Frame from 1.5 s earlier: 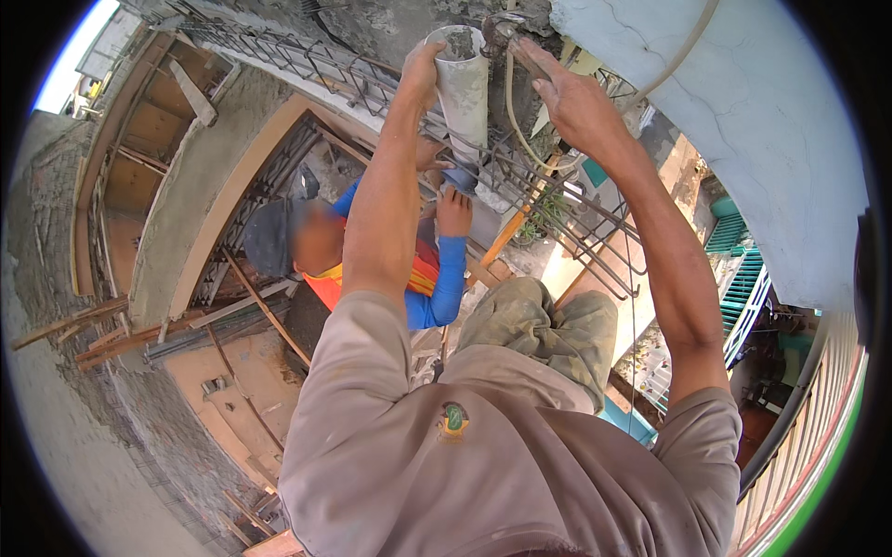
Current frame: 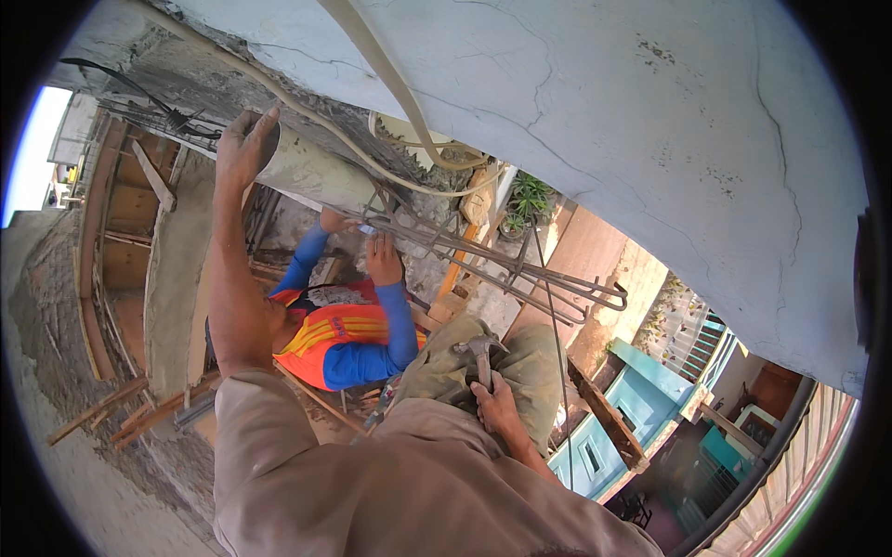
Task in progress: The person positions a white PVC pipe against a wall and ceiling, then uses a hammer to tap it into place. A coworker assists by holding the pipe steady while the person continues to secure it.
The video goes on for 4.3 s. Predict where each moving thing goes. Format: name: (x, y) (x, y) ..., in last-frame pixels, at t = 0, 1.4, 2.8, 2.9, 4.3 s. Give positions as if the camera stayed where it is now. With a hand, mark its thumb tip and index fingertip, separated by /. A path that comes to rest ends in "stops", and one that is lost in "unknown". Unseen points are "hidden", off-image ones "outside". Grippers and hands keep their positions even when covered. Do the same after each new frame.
claw hammer: (482, 366) (490, 363) (505, 375) (504, 376) (293, 132)
left hand: (275, 111)/(264, 127) (218, 131)/(236, 133) (314, 190)/(297, 145) (313, 188)/(298, 145) (296, 163)/(266, 128)
right hand: (474, 383)/(479, 385) (478, 373)/(483, 370) (495, 390)/(501, 391) (496, 390)/(502, 392) (310, 150)/(287, 102)

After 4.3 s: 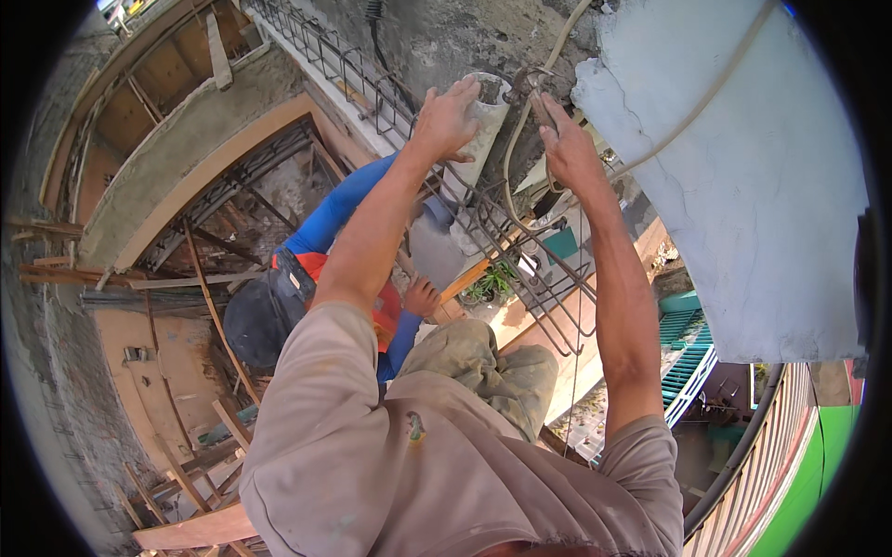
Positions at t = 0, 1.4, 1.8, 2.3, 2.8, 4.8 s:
claw hammer: (541, 109) (539, 111) (565, 160) (576, 344) hidden hidden
left hand: (476, 122)/(474, 83) (470, 142)/(467, 112) (475, 125)/(474, 90) (502, 136)/(508, 93) (489, 317)/(498, 280) (469, 389)/(471, 364)
right hand: (547, 127)/(549, 91) (541, 123)/(543, 92) (553, 191)/(567, 166) (568, 357)/(570, 349) unknown

